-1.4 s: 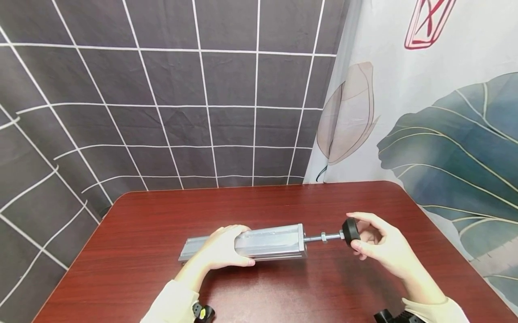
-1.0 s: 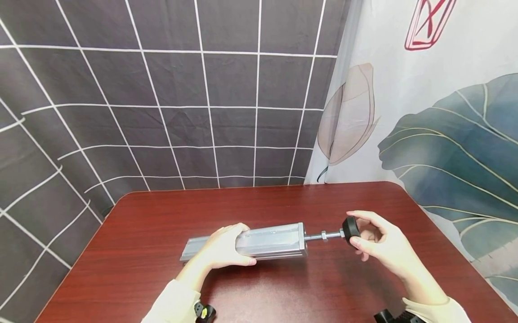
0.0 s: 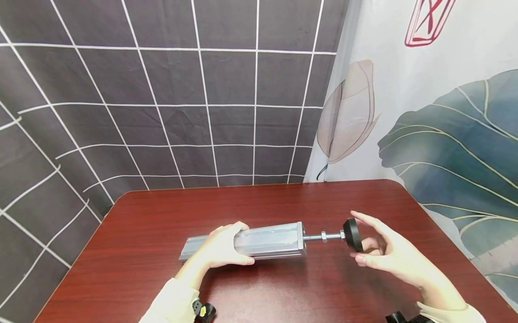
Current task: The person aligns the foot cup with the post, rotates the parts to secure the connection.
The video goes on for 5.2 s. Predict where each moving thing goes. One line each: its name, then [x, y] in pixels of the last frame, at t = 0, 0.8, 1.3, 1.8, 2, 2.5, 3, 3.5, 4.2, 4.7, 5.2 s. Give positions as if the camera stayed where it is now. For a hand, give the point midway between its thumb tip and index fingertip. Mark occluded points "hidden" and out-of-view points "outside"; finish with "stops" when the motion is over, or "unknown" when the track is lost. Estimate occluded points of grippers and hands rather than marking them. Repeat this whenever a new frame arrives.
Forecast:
right hand: [361, 236] [357, 241] [355, 232] [355, 233] [355, 233] [362, 241] [360, 251] [359, 241] [356, 233] [357, 234] [364, 239]

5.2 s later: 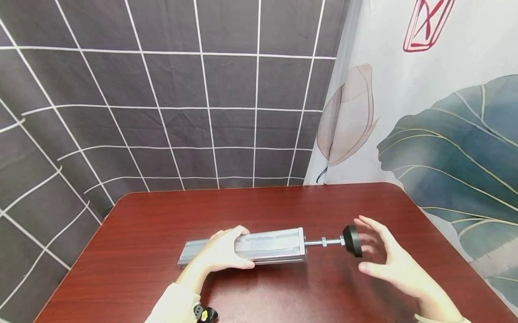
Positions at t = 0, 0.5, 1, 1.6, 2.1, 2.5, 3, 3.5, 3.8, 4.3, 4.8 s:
right hand: [364, 240] [360, 249] [359, 245] [357, 236] [357, 234] [361, 246] [358, 250] [357, 242] [357, 241] [358, 233] [357, 232]

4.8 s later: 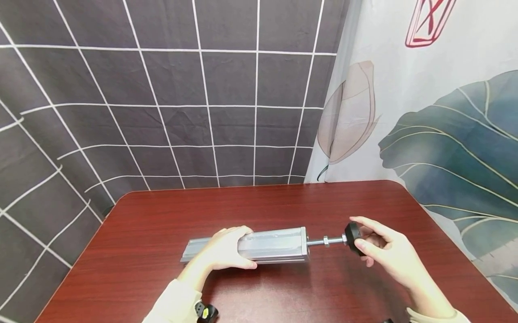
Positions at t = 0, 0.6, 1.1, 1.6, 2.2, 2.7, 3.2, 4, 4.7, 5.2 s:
right hand: [358, 231] [358, 231] [365, 248] [361, 247] [360, 239] [364, 244] [360, 252] [358, 241] [362, 253] [360, 248]

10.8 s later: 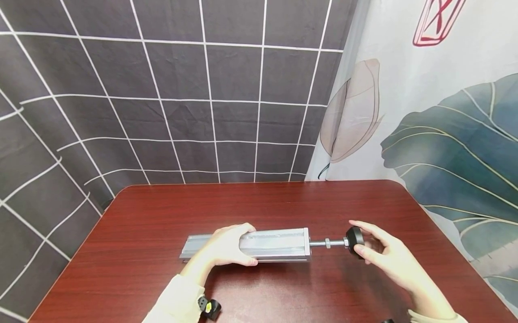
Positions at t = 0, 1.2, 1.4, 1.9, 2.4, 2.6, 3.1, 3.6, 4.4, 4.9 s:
right hand: [359, 237] [363, 245] [362, 242] [366, 241] [362, 249] [362, 244] [365, 241] [366, 251] [366, 241] [362, 252]

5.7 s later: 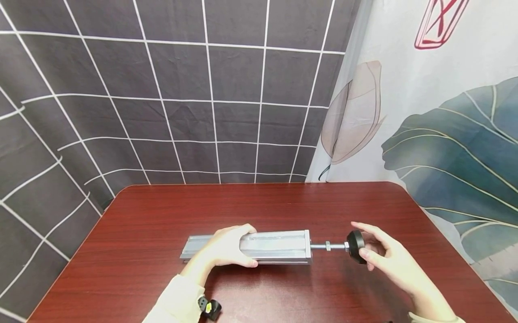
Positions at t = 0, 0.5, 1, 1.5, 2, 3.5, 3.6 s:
right hand: [361, 240] [364, 255] [362, 250] [362, 244] [364, 248] [366, 249] [367, 252]

